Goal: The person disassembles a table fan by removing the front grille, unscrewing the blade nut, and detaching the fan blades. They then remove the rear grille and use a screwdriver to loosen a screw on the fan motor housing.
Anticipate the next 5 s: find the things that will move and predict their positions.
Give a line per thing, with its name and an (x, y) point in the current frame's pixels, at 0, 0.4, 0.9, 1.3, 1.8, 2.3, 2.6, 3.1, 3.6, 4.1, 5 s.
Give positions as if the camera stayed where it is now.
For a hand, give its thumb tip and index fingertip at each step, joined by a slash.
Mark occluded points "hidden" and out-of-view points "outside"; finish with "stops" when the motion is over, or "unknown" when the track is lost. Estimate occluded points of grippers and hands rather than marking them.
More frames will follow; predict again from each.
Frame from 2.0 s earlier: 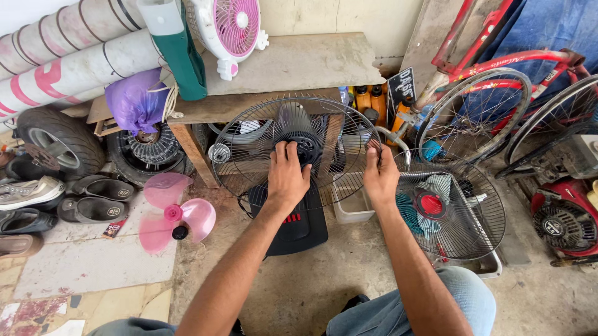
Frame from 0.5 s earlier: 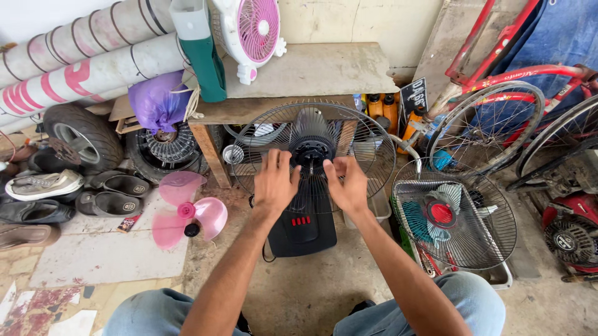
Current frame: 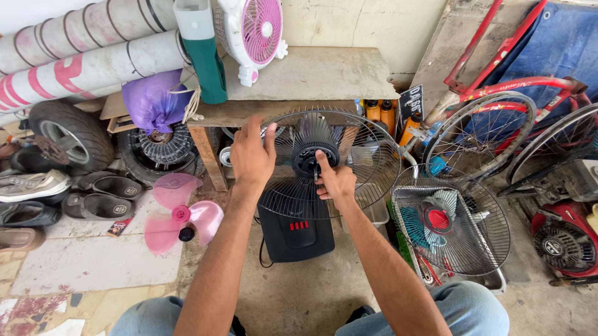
left hand: (274, 124)/(262, 118) (272, 129)/(265, 130) (274, 127)/(265, 129) (275, 127)/(266, 127) (274, 128)/(265, 129) (275, 130)/(266, 130) (274, 132)/(266, 132) (283, 134)/(274, 133) (311, 151)/(306, 143) (308, 171)/(307, 157) (315, 184)/(309, 171)
right hand: (320, 153)/(322, 176) (324, 152)/(320, 181) (318, 152)/(319, 176) (325, 151)/(318, 174) (325, 152)/(317, 174) (305, 161)/(318, 177) (303, 162)/(322, 181) (306, 179)/(338, 165) (325, 156)/(320, 170) (333, 157)/(310, 175) (331, 158)/(332, 160)

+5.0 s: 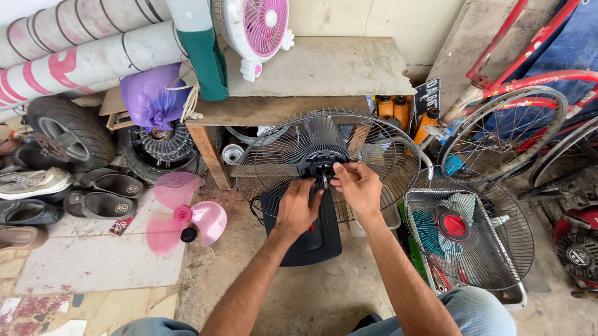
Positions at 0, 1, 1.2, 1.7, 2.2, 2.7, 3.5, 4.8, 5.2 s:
left hand: (320, 192)/(314, 178) (309, 177)/(309, 167) (316, 183)/(311, 171) (315, 178)/(321, 158) (320, 194)/(310, 175) (312, 188)/(329, 157) (310, 188)/(307, 176) (314, 179)/(313, 163) (309, 186)/(319, 159)
right hand: (338, 166)/(339, 168) (340, 170)/(336, 162) (336, 173)/(335, 159) (346, 172)/(335, 173) (332, 178)/(332, 161) (354, 167)/(328, 179) (357, 161)/(342, 162) (351, 164)/(345, 169) (341, 174)/(330, 179)

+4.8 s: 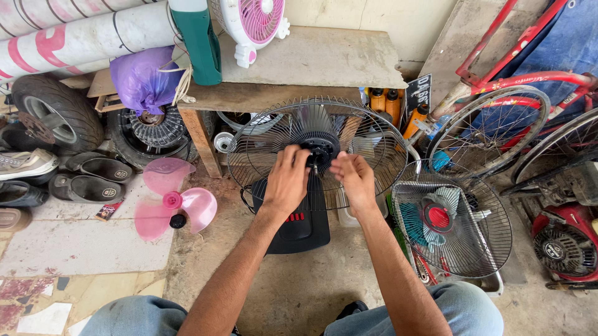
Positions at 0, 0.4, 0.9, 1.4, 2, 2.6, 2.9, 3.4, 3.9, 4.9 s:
left hand: (307, 167)/(306, 151) (302, 174)/(312, 147) (304, 174)/(298, 159) (302, 175)/(325, 148) (308, 174)/(302, 158) (307, 171)/(327, 145) (310, 168)/(310, 146) (308, 169)/(300, 161) (301, 173)/(320, 142) (303, 165)/(300, 154)
right hand: (343, 152)/(337, 158) (334, 163)/(323, 168) (329, 164)/(330, 153) (336, 163)/(318, 169) (328, 164)/(332, 152) (334, 161)/(319, 169) (339, 155)/(328, 160) (324, 159)/(330, 150) (339, 156)/(319, 169) (340, 157)/(337, 161)

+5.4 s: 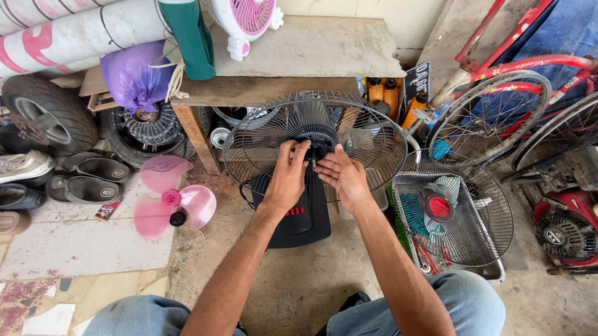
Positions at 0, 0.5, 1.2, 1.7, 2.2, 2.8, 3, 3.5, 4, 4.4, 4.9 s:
black plastic ring nut: (316, 149) (313, 151) (317, 150) (314, 150) (312, 152) (274, 175) (239, 189) (201, 208) (207, 223) (212, 225) (209, 230)
left hand: (303, 163)/(309, 140) (306, 168)/(299, 156) (305, 160)/(314, 140) (303, 155)/(297, 152) (306, 163)/(300, 168) (268, 174)/(258, 181) (234, 182)/(224, 188) (195, 208)/(187, 209) (202, 225)/(195, 228) (209, 225)/(195, 226) (211, 221)/(200, 216)
right hand: (341, 145)/(323, 156) (333, 150)/(329, 146) (336, 152)/(325, 156) (329, 156)/(328, 145) (325, 158)/(320, 148) (280, 168)/(283, 157) (248, 183)/(251, 171) (221, 214)/(220, 214) (219, 221)/(220, 222) (224, 223)/(226, 223) (234, 215)/(236, 216)

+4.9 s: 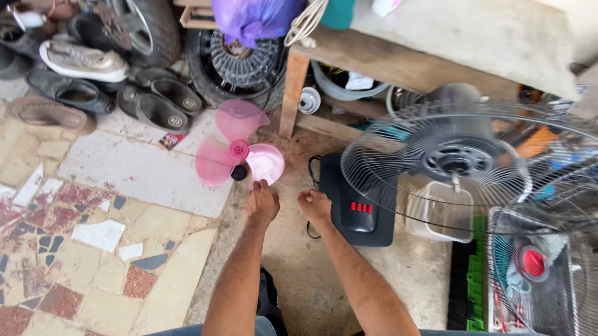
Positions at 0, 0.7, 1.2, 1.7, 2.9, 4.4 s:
black wire rear fan grille: (465, 163) (465, 163) (465, 163) (447, 162) (554, 201) (530, 46)
left hand: (275, 195)/(265, 186) (327, 187)/(315, 174) (371, 167)/(343, 140) (343, 164)/(343, 146) (465, 214)/(443, 202) (463, 23)/(456, 15)
right hand: (300, 197)/(301, 197) (361, 215)/(360, 216) (430, 251)/(433, 268) (492, 225)/(492, 212) outside/(594, 255) (555, 116)/(532, 122)

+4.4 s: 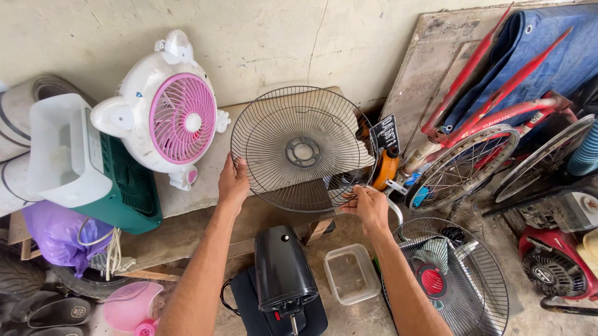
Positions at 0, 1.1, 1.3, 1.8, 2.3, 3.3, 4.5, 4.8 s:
wire front fan grille with red cap: (441, 280) (441, 280) (441, 280) (441, 280) (441, 280) (435, 263) stops
left hand: (243, 158)/(239, 147) (229, 204)/(209, 196) (240, 227)/(222, 218) (353, 296)/(347, 292) (399, 307)/(381, 290) (384, 277)/(379, 273) (386, 320)/(380, 313) (378, 324)/(373, 316)
right hand: (357, 186)/(348, 193) (329, 227)/(321, 237) (323, 252)/(320, 258) (369, 305)/(365, 303) (395, 333)/outside outside outside outside

